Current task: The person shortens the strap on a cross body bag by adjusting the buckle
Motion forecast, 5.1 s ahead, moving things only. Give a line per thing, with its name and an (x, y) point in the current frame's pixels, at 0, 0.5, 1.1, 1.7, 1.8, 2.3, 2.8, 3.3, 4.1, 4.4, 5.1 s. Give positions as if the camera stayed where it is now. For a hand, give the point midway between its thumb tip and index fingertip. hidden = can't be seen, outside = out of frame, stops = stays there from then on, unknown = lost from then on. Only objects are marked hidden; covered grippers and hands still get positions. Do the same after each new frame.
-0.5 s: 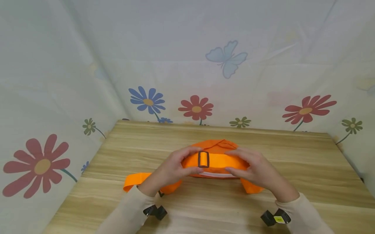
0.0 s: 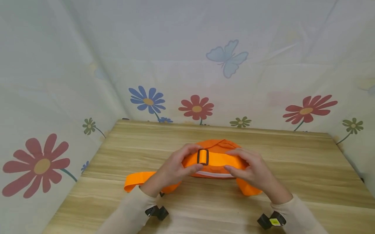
right hand: (220, 162) (217, 160) (212, 160) (211, 162) (210, 161) (207, 161) (211, 162) (207, 163) (212, 165) (210, 164) (207, 164)

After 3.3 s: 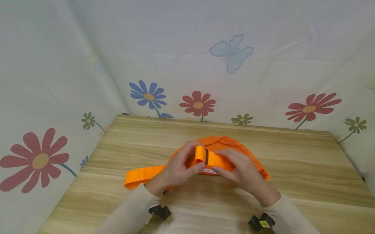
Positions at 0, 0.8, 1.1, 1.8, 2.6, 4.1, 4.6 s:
left hand: (202, 155) (198, 154) (198, 153) (201, 157) (198, 153) (201, 157) (203, 163)

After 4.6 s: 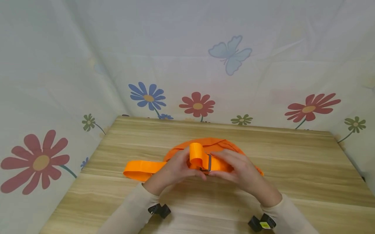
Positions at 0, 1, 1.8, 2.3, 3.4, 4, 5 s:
left hand: (202, 164) (191, 163) (151, 167) (193, 168) (204, 162) stops
right hand: (205, 164) (209, 165) (212, 166) (209, 166) (222, 166) (219, 165) (217, 166)

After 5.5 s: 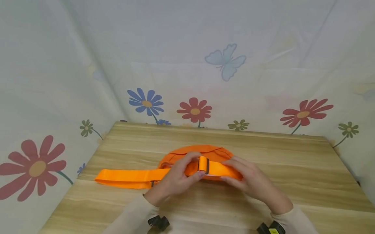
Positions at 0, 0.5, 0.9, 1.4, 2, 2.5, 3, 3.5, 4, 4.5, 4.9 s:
left hand: (201, 163) (206, 167) (207, 169) (204, 164) (202, 167) (207, 169) (208, 171) (206, 170) (207, 173) (205, 172) (201, 171)

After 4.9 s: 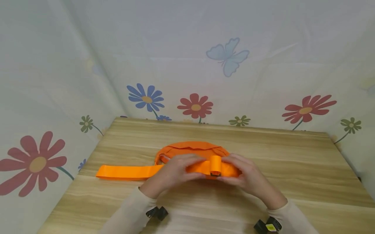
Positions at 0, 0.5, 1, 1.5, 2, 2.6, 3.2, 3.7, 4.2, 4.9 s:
orange cross body bag: (195, 160) (194, 160) (194, 160) (194, 159) (194, 159) (197, 158) (201, 158) (203, 157) (206, 157) (211, 159)
left hand: (202, 167) (185, 166) (171, 166) (206, 168) (205, 168) (187, 164) (176, 165) (168, 164) (160, 164) (148, 164)
right hand: (215, 168) (214, 167) (215, 168) (216, 167) (214, 167) (224, 163) (234, 163) (249, 163) (262, 164) (275, 166)

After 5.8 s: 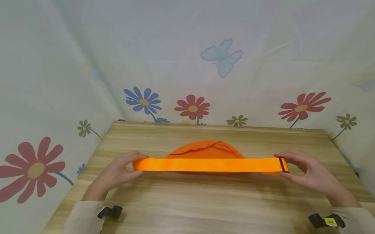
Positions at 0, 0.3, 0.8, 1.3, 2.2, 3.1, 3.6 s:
left hand: (144, 164) (142, 165) (143, 167) (145, 165) (151, 169) (154, 174) (156, 176)
right hand: (270, 165) (269, 167) (271, 171) (273, 170) (270, 171) (268, 179) (267, 183)

